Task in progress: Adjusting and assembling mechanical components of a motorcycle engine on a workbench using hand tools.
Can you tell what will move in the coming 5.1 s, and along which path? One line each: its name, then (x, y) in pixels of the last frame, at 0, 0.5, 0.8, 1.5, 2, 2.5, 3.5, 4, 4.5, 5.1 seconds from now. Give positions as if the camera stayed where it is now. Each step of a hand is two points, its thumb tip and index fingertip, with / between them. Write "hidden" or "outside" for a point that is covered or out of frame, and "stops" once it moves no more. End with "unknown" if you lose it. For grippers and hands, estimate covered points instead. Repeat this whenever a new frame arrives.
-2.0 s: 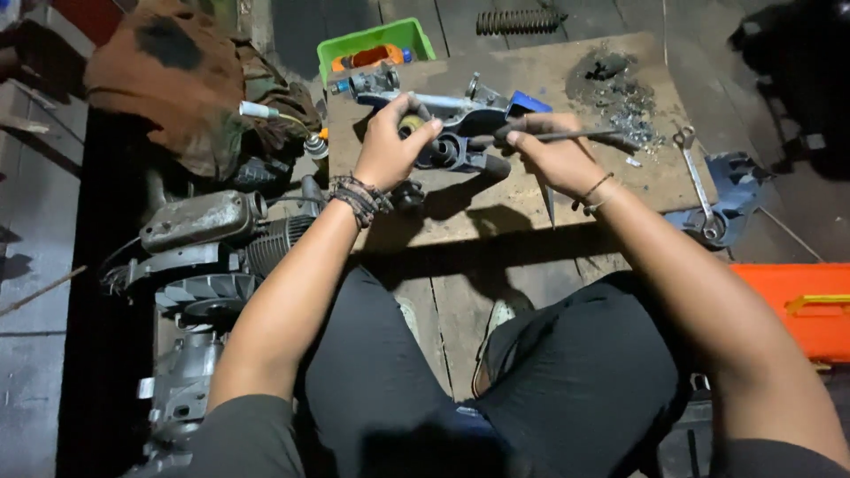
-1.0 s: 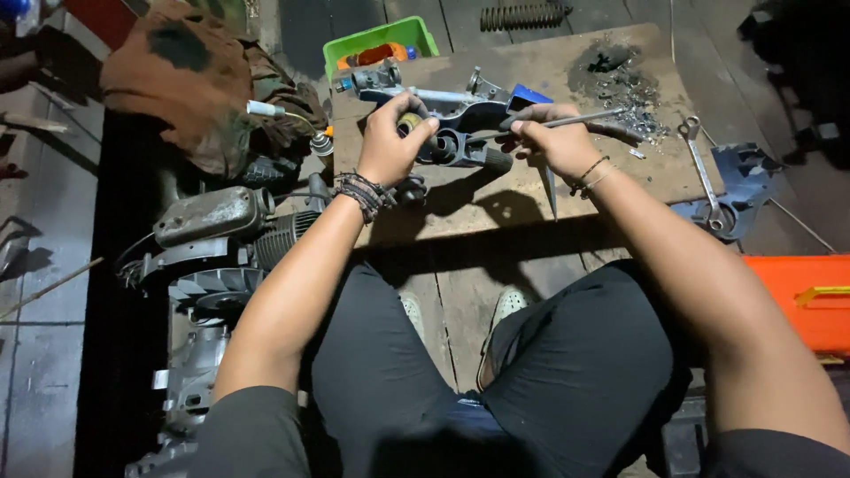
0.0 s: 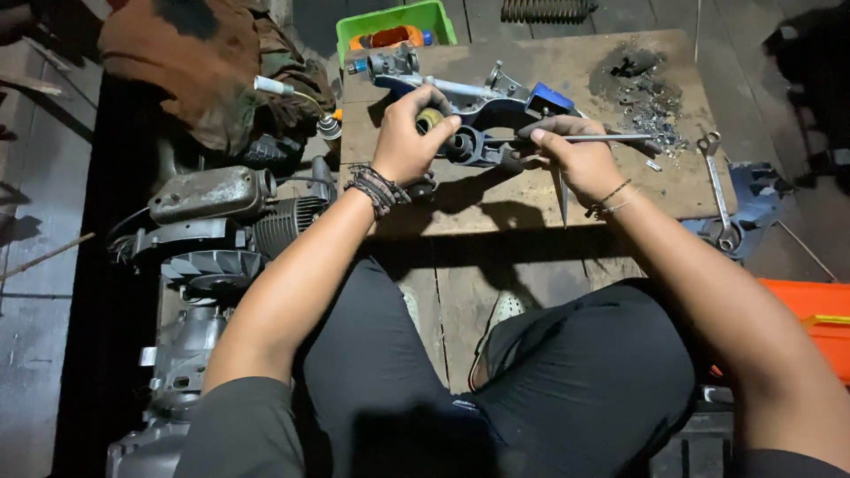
long thin metal file: (568, 138) (567, 149) (563, 146) (542, 155) (544, 156) (554, 151) (558, 146) (557, 152) (575, 147) (590, 135)
left hand: (452, 120)/(445, 118) (457, 122)/(448, 115) (455, 128)/(446, 121) (441, 113)/(431, 110) (444, 111)/(436, 112) (447, 120)/(439, 111) (443, 119)/(438, 116) (443, 119)/(437, 118) (451, 122)/(446, 120) (458, 141)/(448, 110)
right hand: (539, 137)/(527, 133) (534, 148)/(529, 147) (532, 143)/(527, 142) (520, 157)/(514, 153) (518, 149)/(514, 145) (529, 149)/(524, 147) (528, 141)/(523, 141) (524, 147)/(519, 147) (538, 130)/(533, 119) (561, 111)/(556, 105)

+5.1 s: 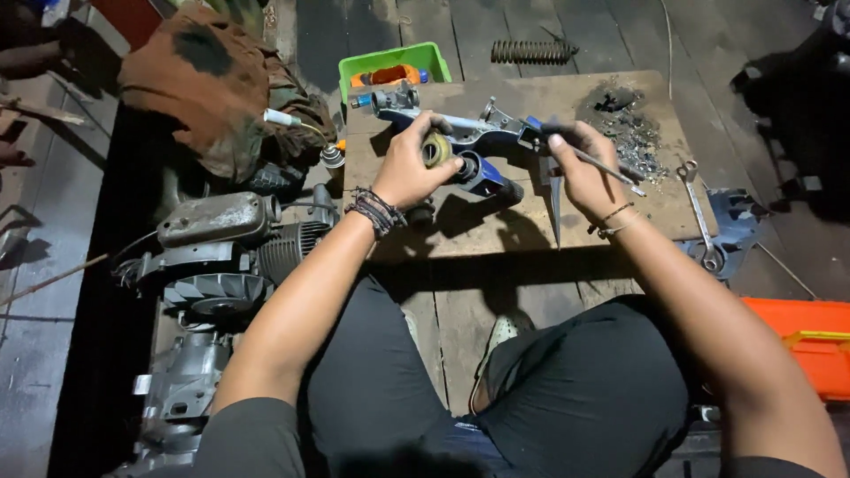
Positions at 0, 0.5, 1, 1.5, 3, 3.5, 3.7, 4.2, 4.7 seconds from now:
blue handlebar control tube with black grip: (478, 174) (478, 169) (478, 172) (481, 176) (470, 205) (469, 203) (469, 204) (470, 207) (471, 226)
long thin metal file: (582, 155) (556, 174) (562, 165) (559, 175) (570, 194) (598, 165) (585, 171) (582, 171) (570, 179)
left hand: (458, 163)/(448, 133) (442, 163)/(451, 125) (446, 153)/(448, 120) (454, 153)/(447, 132) (472, 237)/(467, 201) (467, 233)/(459, 196) (471, 234)/(461, 196) (470, 234)/(460, 198) (469, 251)/(459, 220)
right hand: (554, 133)/(549, 128) (533, 172)/(520, 163) (545, 162)/(543, 149) (538, 164)/(528, 164) (527, 201)/(526, 183) (553, 168)/(551, 167) (539, 180)/(536, 177) (534, 178)/(529, 175) (531, 191)/(525, 185)

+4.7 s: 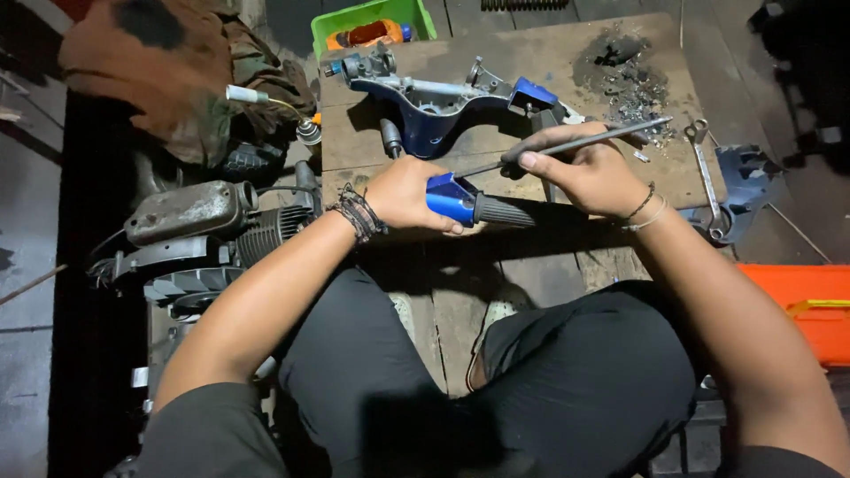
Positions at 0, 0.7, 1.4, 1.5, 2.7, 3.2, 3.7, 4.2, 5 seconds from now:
blue handlebar control tube with black grip: (458, 202) (455, 188) (451, 191) (452, 185) (460, 178) (451, 146) stops
long thin metal file: (562, 147) (569, 143) (563, 139) (562, 143) (561, 160) (559, 180) (544, 188) (544, 164) (532, 179)
left hand: (456, 229)/(445, 195) (460, 218)/(449, 180) (453, 219)/(444, 185) (453, 215)/(441, 181) (457, 205)/(445, 159) (449, 168)/(437, 123) (443, 154)/(430, 116) (436, 151)/(427, 114) (439, 161)/(428, 120)
right hand: (519, 163)/(513, 156) (527, 161)/(525, 160) (527, 159)/(527, 151) (521, 163)/(521, 154) (514, 172)/(510, 174) (515, 178)/(505, 179) (496, 176)/(485, 179) (506, 165)/(492, 162) (492, 174)/(478, 170)

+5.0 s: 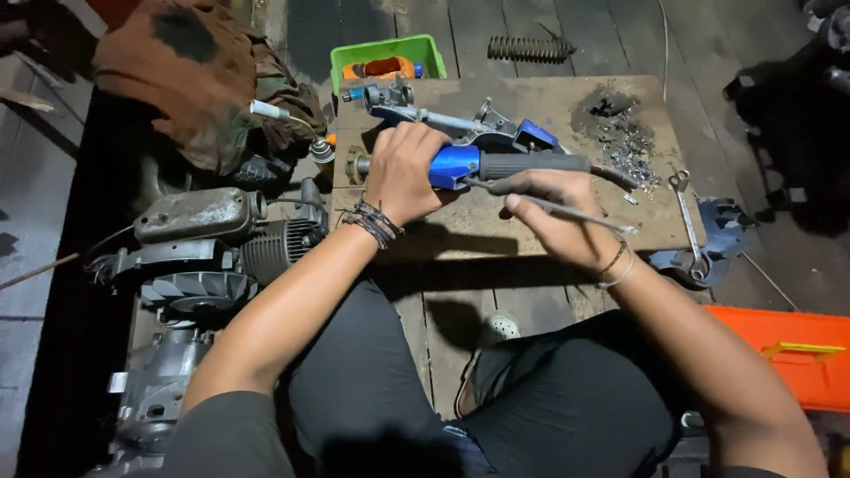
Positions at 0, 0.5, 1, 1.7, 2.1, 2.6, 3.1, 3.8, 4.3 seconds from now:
long thin metal file: (547, 204) (559, 198) (605, 199) (589, 220) (576, 214) (535, 223) (537, 216) (531, 210) (601, 179)
left hand: (452, 182)/(446, 142) (447, 180)/(440, 142) (467, 202)/(452, 157) (461, 194)/(451, 155) (461, 194)/(450, 156) (455, 192)/(442, 154) (445, 195)/(438, 156) (448, 194)/(439, 155) (441, 191)/(432, 151)
right hand: (510, 197)/(495, 192) (526, 189)/(514, 187) (557, 186)/(548, 189) (542, 198)/(545, 205) (539, 195)/(539, 201) (509, 203)/(501, 203) (509, 205)/(517, 204) (508, 206)/(505, 200) (555, 174)/(541, 173)

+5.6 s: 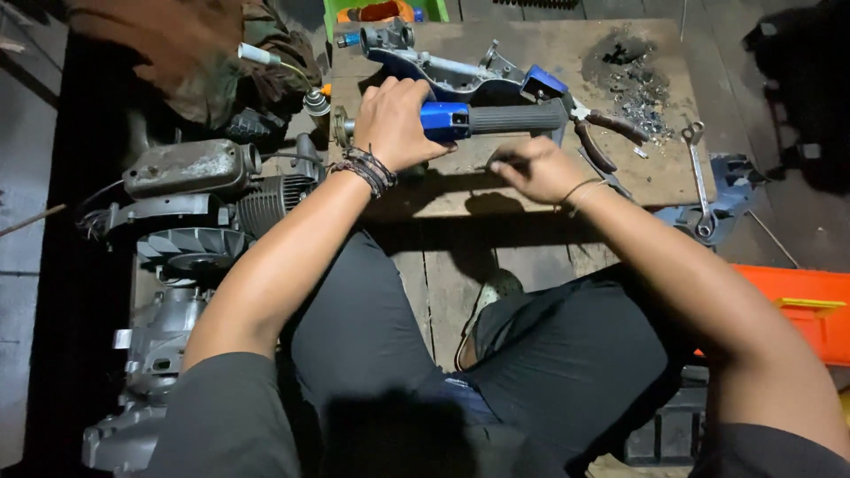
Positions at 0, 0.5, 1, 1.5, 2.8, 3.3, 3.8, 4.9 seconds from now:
blue handlebar control tube with black grip: (453, 121) (451, 118) (446, 111) (445, 110) (447, 122) (451, 123) (452, 127) (467, 138)
long thin metal file: (505, 157) (503, 185) (600, 108) (616, 120) (543, 174) (591, 143) (597, 126) (536, 166)
left hand: (446, 144)/(426, 104) (443, 147)/(424, 104) (432, 140)/(416, 96) (432, 131)/(417, 91) (428, 141)/(420, 99) (440, 140)/(425, 102) (441, 146)/(427, 110) (445, 163)/(440, 115)
right hand: (498, 167)/(497, 161) (493, 205)/(493, 195) (565, 115)/(561, 104) (577, 123)/(567, 113) (540, 186)/(528, 181) (570, 158)/(548, 156) (575, 132)/(562, 122) (512, 161)/(516, 161)

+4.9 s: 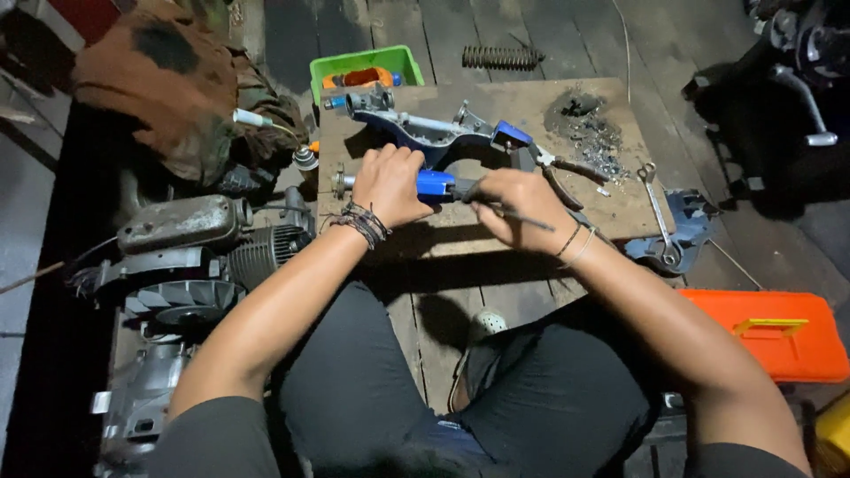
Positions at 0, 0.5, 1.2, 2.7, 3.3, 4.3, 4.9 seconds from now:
blue handlebar control tube with black grip: (441, 187) (436, 182) (436, 183) (436, 178) (438, 163) (436, 157) (431, 182)
long thin metal file: (502, 211) (504, 204) (507, 201) (512, 203) (517, 192) (581, 159) (517, 219)
left hand: (422, 210)/(416, 167) (424, 205)/(413, 167) (414, 201)/(414, 165) (416, 196)/(411, 162) (426, 184)/(413, 148) (447, 179)/(416, 143) (423, 207)/(411, 159)
right hand: (480, 208)/(484, 208) (482, 203)/(489, 202) (484, 200)/(484, 204) (482, 195)/(493, 200) (488, 186)/(493, 182) (568, 152)/(554, 149) (501, 240)/(505, 237)

